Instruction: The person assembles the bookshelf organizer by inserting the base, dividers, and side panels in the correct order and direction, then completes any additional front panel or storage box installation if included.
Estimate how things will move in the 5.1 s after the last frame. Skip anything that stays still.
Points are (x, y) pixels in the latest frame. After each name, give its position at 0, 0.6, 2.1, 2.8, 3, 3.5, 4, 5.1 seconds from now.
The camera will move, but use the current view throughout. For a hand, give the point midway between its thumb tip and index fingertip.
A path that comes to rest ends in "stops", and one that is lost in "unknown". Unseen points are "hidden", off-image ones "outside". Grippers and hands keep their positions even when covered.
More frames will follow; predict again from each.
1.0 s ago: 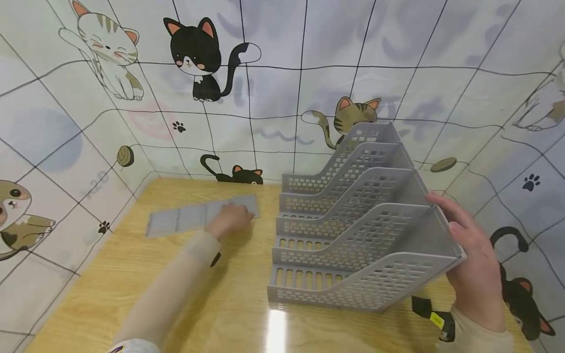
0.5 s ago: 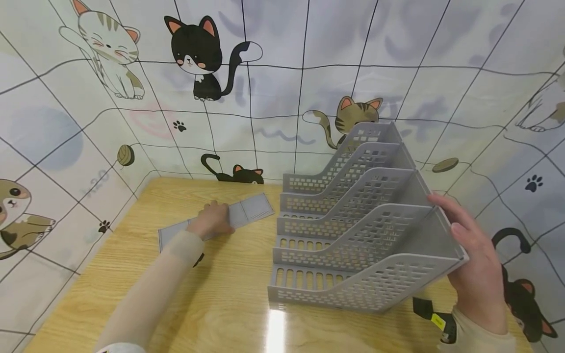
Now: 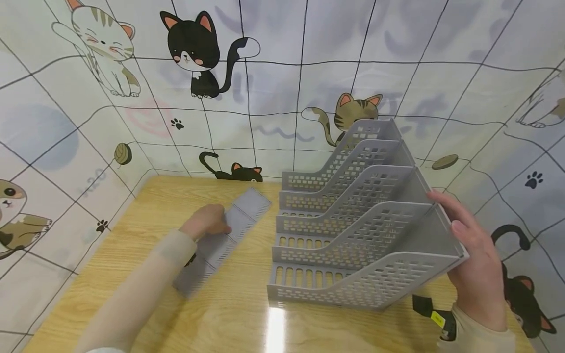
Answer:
long gray plastic front panel: (222, 242) (249, 222) (255, 219) (255, 219) (255, 217) (253, 214) (254, 213) (269, 212)
left hand: (230, 227) (253, 197) (261, 191) (261, 190) (261, 192) (257, 192) (259, 190) (271, 188)

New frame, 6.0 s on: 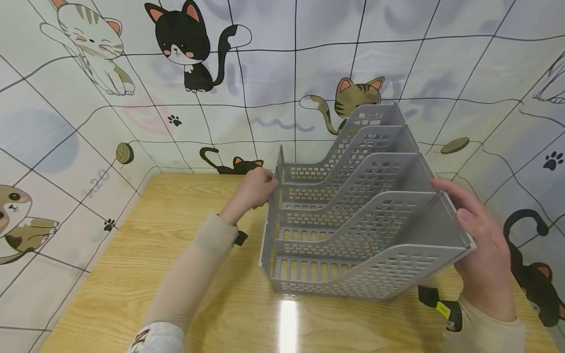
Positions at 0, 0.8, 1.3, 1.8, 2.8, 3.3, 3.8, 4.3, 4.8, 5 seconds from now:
long gray plastic front panel: (273, 209) (275, 211) (275, 213) (277, 219) (278, 225) (277, 225) (277, 224) (277, 225) (272, 233) (272, 235)
gray slotted file organizer: (371, 212) (370, 212) (370, 212) (369, 213) (368, 212) (366, 213) (363, 215) (363, 213) (354, 208) (352, 209)
left hand: (275, 186) (277, 187) (278, 190) (282, 198) (285, 207) (285, 207) (286, 183) (283, 175) (267, 183) (265, 185)
right hand: (450, 193) (451, 193) (451, 193) (451, 193) (452, 194) (452, 193) (453, 202) (447, 211) (459, 203) (462, 202)

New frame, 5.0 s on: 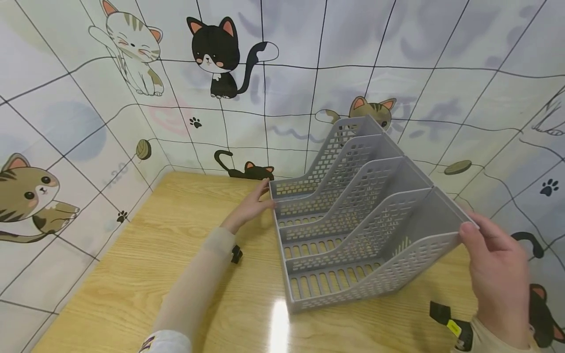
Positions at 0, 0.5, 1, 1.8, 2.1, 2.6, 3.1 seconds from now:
long gray plastic front panel: (279, 238) (285, 248) (298, 271) (300, 270) (302, 269) (310, 257) hidden
gray slotted file organizer: (360, 217) (361, 218) (348, 216) (321, 204) (320, 202) (315, 190) hidden
left hand: (276, 190) (279, 199) (262, 218) (256, 229) (252, 219) (253, 218) unknown
right hand: (466, 214) (476, 217) (445, 205) (385, 217) (383, 215) (376, 213) unknown

